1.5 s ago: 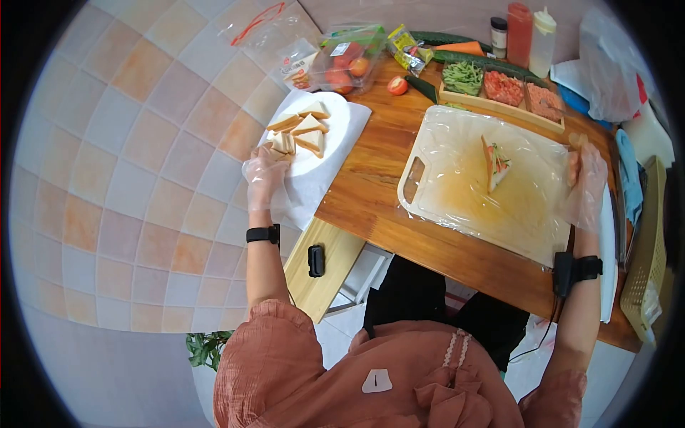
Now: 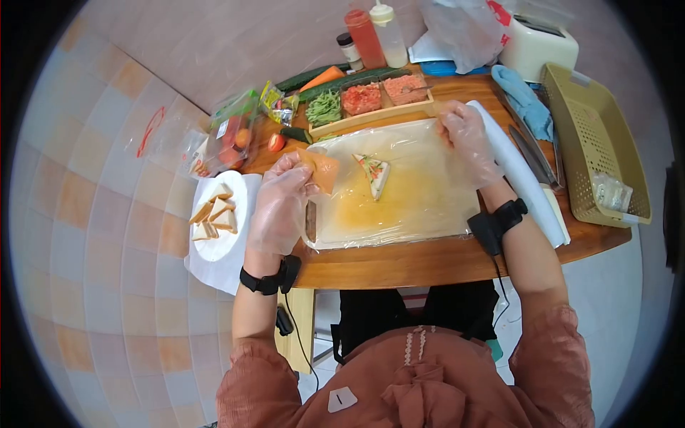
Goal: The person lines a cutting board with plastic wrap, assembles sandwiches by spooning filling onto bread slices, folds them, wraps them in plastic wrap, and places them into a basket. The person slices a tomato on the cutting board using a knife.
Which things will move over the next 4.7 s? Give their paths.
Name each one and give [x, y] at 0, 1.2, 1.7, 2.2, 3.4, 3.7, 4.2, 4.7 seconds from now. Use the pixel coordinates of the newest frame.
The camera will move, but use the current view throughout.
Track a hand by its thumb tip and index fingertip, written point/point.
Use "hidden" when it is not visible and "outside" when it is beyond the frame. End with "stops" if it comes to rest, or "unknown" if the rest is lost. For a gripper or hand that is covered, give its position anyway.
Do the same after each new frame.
plain triangular bread slice: [320, 169] [372, 162] [373, 154] [370, 161] [373, 172] [379, 173] stops
left hand: [303, 166]/[306, 154] [353, 152]/[357, 149] [309, 132]/[315, 132] [329, 154]/[338, 148] [357, 158]/[355, 154] [365, 165]/[366, 160] stops
right hand: [443, 115]/[439, 123] [391, 154]/[386, 162] [393, 153]/[396, 165] [384, 156]/[384, 161] [387, 159]/[388, 167] [390, 164]/[392, 174] [403, 155]/[411, 154] [402, 143]/[402, 151]

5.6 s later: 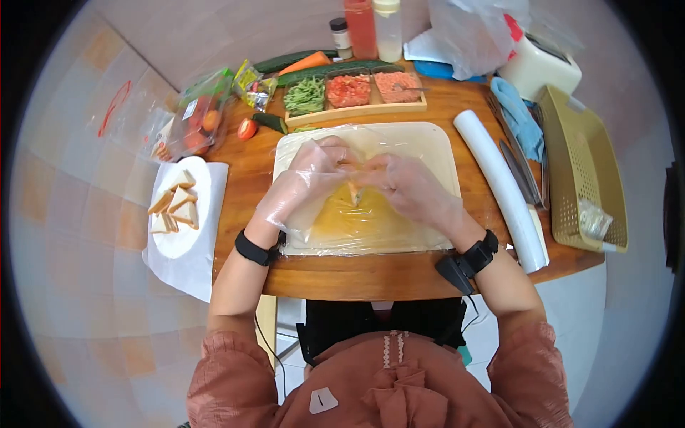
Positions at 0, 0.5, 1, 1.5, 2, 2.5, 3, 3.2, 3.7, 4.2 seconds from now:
plain triangular bread slice: [360, 177] [352, 181] [351, 186] [351, 185] [358, 183] [355, 186] [346, 173] [345, 173] [352, 171] [351, 174]
left hand: [346, 174]/[352, 165] [340, 170]/[346, 163] [338, 182]/[350, 174] [335, 182]/[351, 169] [333, 185]/[351, 173] [334, 184]/[349, 174] [308, 149]/[317, 139] [316, 156]/[330, 149] [340, 166]/[334, 161] [342, 164]/[339, 160]
right hand: [376, 181]/[353, 184] [379, 184]/[352, 184] [379, 184]/[353, 183] [381, 186]/[355, 185] [386, 177]/[360, 170] [380, 191]/[348, 185] [378, 188]/[347, 183] [381, 188]/[348, 183] [388, 190]/[356, 184] [377, 188]/[349, 181]

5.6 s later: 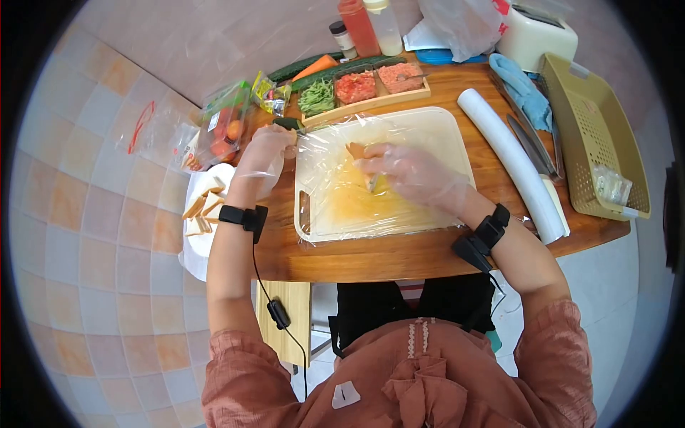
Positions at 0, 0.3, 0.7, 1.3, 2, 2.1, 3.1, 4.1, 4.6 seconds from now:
left hand: [295, 136]/[290, 144] [292, 116]/[291, 118] [316, 97]/[312, 101] [377, 110]/[373, 115] [361, 118]/[364, 119] [357, 116]/[361, 116] [366, 124]/[380, 130] [370, 128]/[383, 131] [360, 110]/[374, 121]
right hand: [396, 174]/[362, 167] [393, 173]/[363, 168] [395, 174]/[360, 167] [396, 175]/[363, 170] [388, 170]/[369, 173] [387, 172]/[369, 174] [418, 149]/[408, 156] [397, 156]/[384, 146] [397, 162]/[394, 157]

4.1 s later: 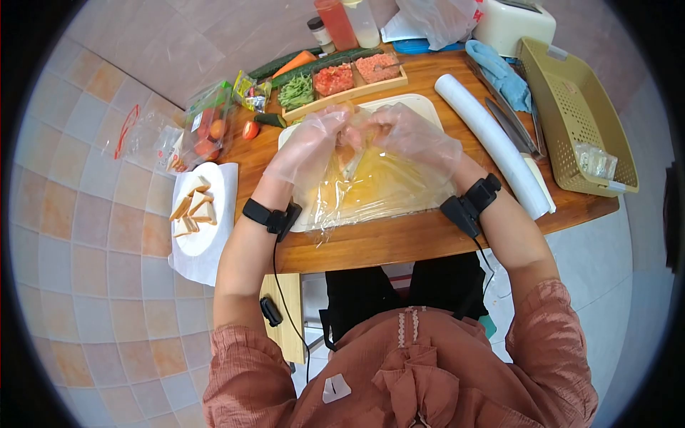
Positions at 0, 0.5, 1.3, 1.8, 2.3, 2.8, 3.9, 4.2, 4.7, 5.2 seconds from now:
left hand: [347, 116]/[360, 119] [336, 99]/[352, 109] [342, 107]/[349, 113] [349, 158]/[356, 141] [352, 157]/[356, 146] [349, 169]/[355, 157] [345, 171]/[348, 161] stops
right hand: [375, 142]/[362, 133] [376, 148]/[373, 143] [381, 172]/[372, 171] [389, 168]/[379, 172] [396, 157]/[387, 166] [441, 126]/[430, 126] [412, 123]/[408, 123] [410, 133]/[404, 131] [413, 92]/[414, 91] [415, 84]/[419, 85]

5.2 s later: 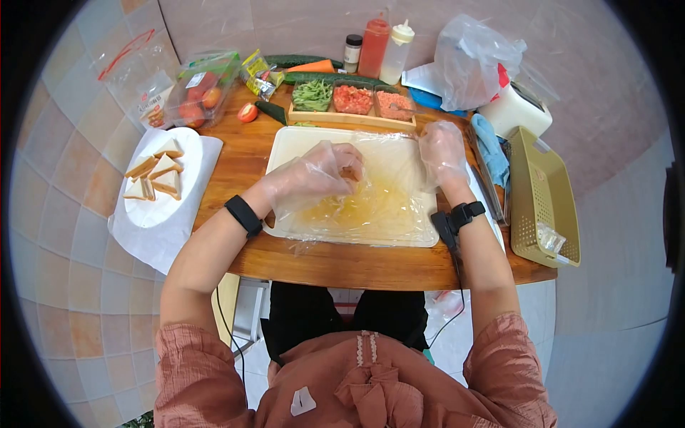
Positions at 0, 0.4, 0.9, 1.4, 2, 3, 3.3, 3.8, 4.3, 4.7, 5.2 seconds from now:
clear plastic wrap sheet: [367, 193] [367, 193] [369, 196] [369, 195] [370, 197] [374, 197] [373, 194] [369, 183] [352, 179] [337, 183] [332, 186]
left hand: [351, 190]/[355, 181] [350, 188]/[353, 179] [351, 188]/[353, 181] [349, 196]/[347, 186] [343, 195]/[356, 184] [346, 190]/[359, 171] [349, 188]/[358, 169] [350, 187]/[358, 161] [340, 179]/[347, 152] [328, 171]/[332, 140] [322, 167]/[326, 138]
right hand: [425, 135]/[427, 137] [434, 132]/[432, 133] [443, 219]/[440, 219] [435, 227]/[437, 228] [442, 231]/[440, 235] [442, 218]/[438, 222] [454, 208]/[442, 199] [445, 183]/[433, 166] [403, 137]/[389, 135] [380, 132]/[366, 128] [357, 131]/[347, 131]

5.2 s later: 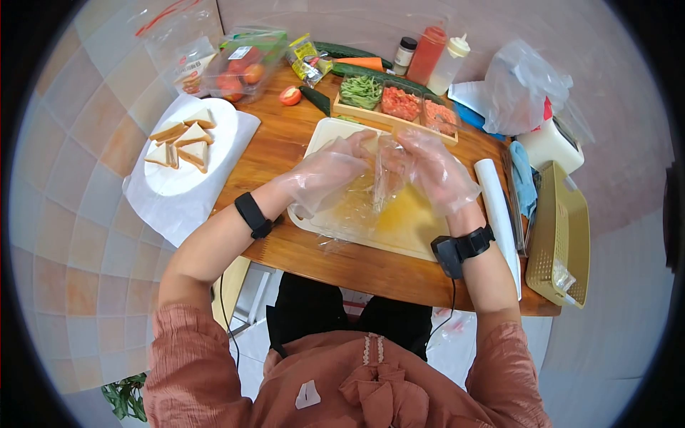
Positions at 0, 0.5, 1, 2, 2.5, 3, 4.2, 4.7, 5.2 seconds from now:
left hand: [364, 167]/[371, 137] [362, 153]/[366, 136] [370, 164]/[367, 139] [323, 168]/[325, 179] [338, 160]/[328, 164] [314, 159]/[314, 145] [362, 172]/[367, 166] [360, 165]/[365, 162] [336, 143]/[335, 129]
right hand: [408, 138]/[396, 135] [406, 136]/[395, 135] [398, 140]/[388, 144] [382, 150]/[373, 157] [380, 152]/[372, 161] [379, 159]/[373, 167] [410, 165]/[401, 171] [398, 180]/[396, 176] [396, 186]/[395, 174]

